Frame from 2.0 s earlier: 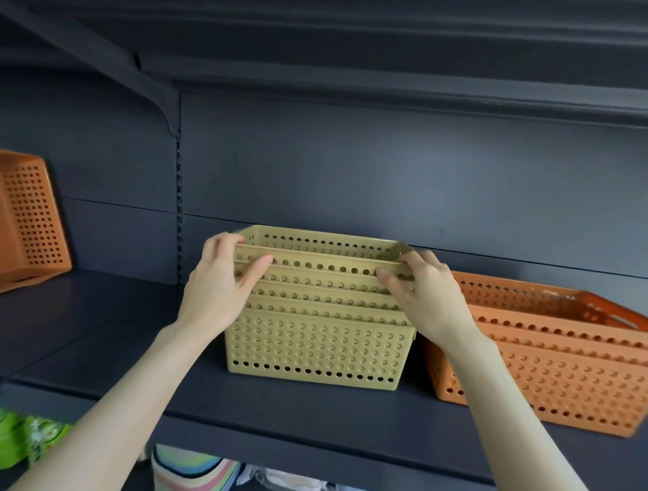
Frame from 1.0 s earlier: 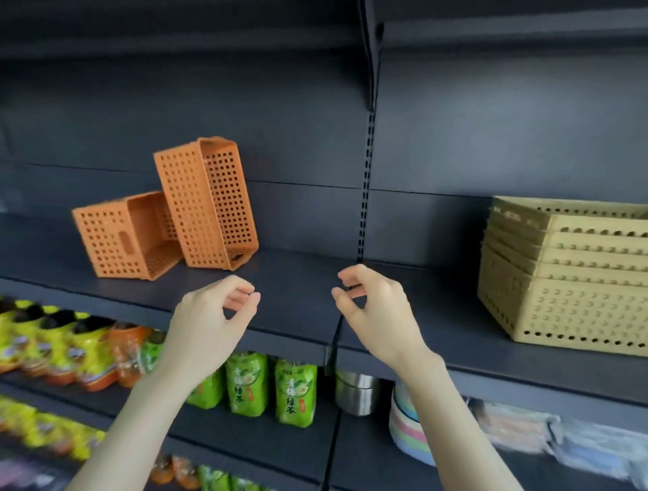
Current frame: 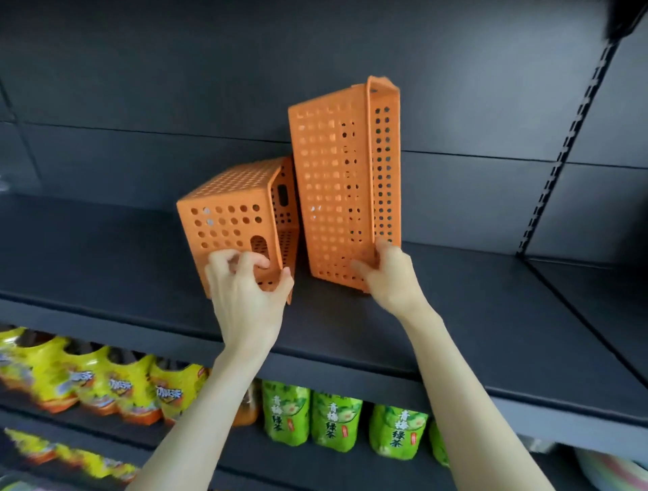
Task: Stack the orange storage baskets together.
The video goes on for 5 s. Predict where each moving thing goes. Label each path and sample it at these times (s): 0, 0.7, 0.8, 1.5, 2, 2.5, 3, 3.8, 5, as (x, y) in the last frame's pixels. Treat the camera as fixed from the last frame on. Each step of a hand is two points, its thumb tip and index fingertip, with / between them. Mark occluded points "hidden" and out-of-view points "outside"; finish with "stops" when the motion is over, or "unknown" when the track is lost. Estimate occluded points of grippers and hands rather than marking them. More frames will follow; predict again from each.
orange perforated basket: (346, 184) (331, 169) (326, 173) (325, 167) (329, 172) (325, 204) (327, 205) (385, 207) hidden
orange perforated basket: (241, 225) (296, 261) (305, 264) (318, 248) (323, 248) (316, 247) (318, 247) (372, 268) hidden
left hand: (287, 269)/(266, 266) (226, 212)/(236, 221) (226, 209)/(239, 215) (257, 205)/(228, 175) (251, 201)/(246, 185) (253, 192)/(238, 183) (253, 193)/(254, 199) (278, 196)/(283, 181) unknown
right hand: (355, 259)/(360, 252) (372, 209)/(374, 189) (375, 196)/(377, 178) (381, 148)/(379, 132) (385, 140)/(384, 124) (369, 196)/(393, 168) (393, 203)/(422, 187) (525, 223)/(562, 204) unknown

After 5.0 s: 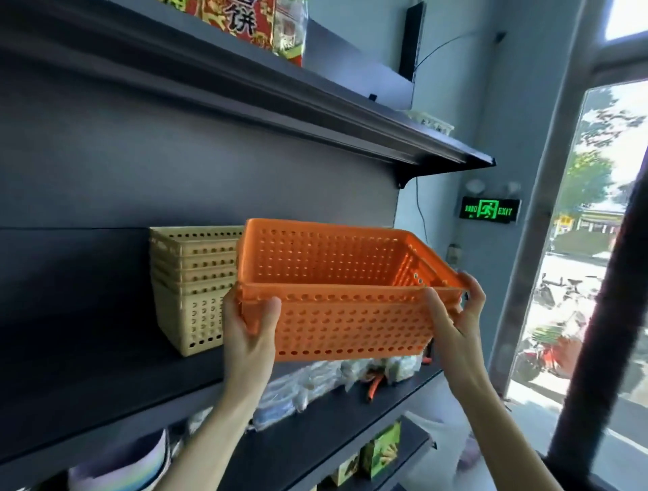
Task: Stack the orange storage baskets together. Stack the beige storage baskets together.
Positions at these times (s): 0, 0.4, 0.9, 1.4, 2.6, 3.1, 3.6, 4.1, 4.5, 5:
stack of beige baskets: (197, 286) (197, 286) (197, 286) (197, 286) (197, 286) (197, 286) (197, 286) (197, 286) (234, 287) (238, 293)
orange perforated basket: (344, 281) (395, 239) (380, 209) (359, 211) (344, 235) stops
orange perforated basket: (346, 329) (395, 271) (383, 233) (363, 233) (347, 248) stops
left hand: (275, 298)/(259, 275) (369, 247)/(338, 231) (373, 219)/(344, 207) (349, 223)/(328, 213) (338, 247)/(316, 241) (345, 263)/(330, 255) (301, 299)/(301, 300) (221, 295)/(180, 293) (188, 270)/(179, 276) (159, 242)/(193, 253)
right hand: (424, 286)/(454, 266) (450, 246)/(467, 230) (417, 219)/(428, 203) (392, 220)/(400, 206) (381, 236)/(376, 233) (389, 258)/(388, 247) (358, 274)/(352, 274) (301, 287)/(307, 278) (312, 261)/(294, 267) (318, 238)/(298, 252)

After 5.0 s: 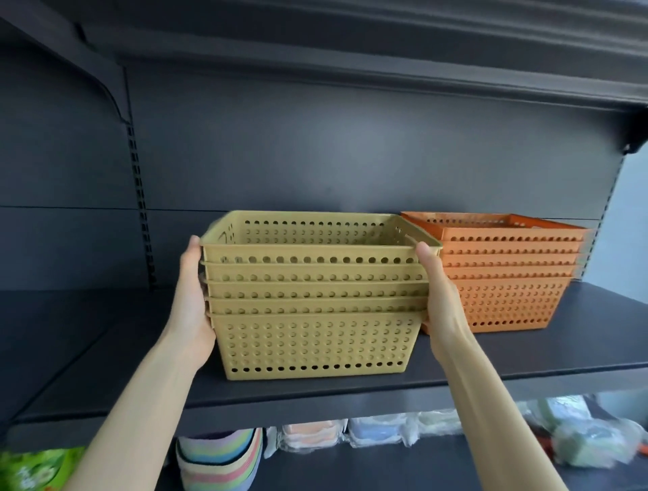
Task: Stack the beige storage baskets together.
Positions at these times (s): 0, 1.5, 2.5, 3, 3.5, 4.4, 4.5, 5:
stack of beige baskets: (319, 296) outside outside (624, 266) (600, 261) (606, 259) stops
left hand: (200, 232)/(249, 246) outside outside (634, 236)/(585, 219) (599, 240)/(565, 219) (602, 250)/(576, 230) (616, 260)/(599, 255) (601, 289)/(596, 291)
right hand: (416, 240)/(400, 254) outside outside outside outside outside outside outside/(643, 275)

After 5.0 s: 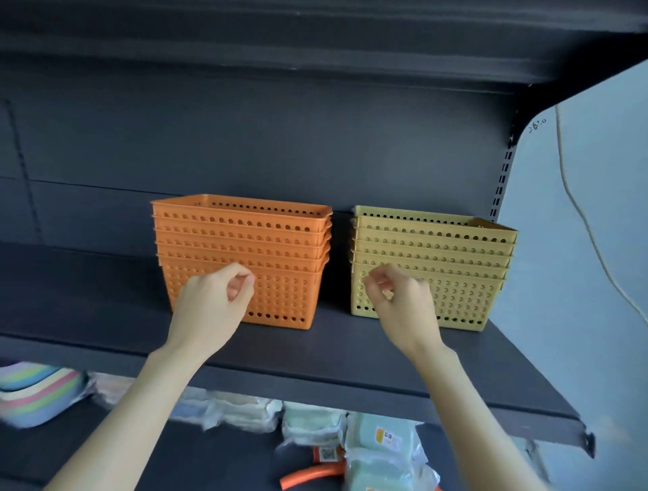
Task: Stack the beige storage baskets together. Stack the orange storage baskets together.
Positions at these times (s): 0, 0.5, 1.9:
orange perforated basket: (243, 214) (243, 214) (262, 208)
orange perforated basket: (241, 234) (241, 234) (266, 225)
stack of orange baskets: (245, 281) (245, 281) (265, 266)
left hand: (250, 277)/(256, 281) (179, 275)/(143, 244) (222, 248)/(210, 234)
right hand: (368, 274)/(368, 277) (271, 285)/(310, 269) (297, 262)/(339, 241)

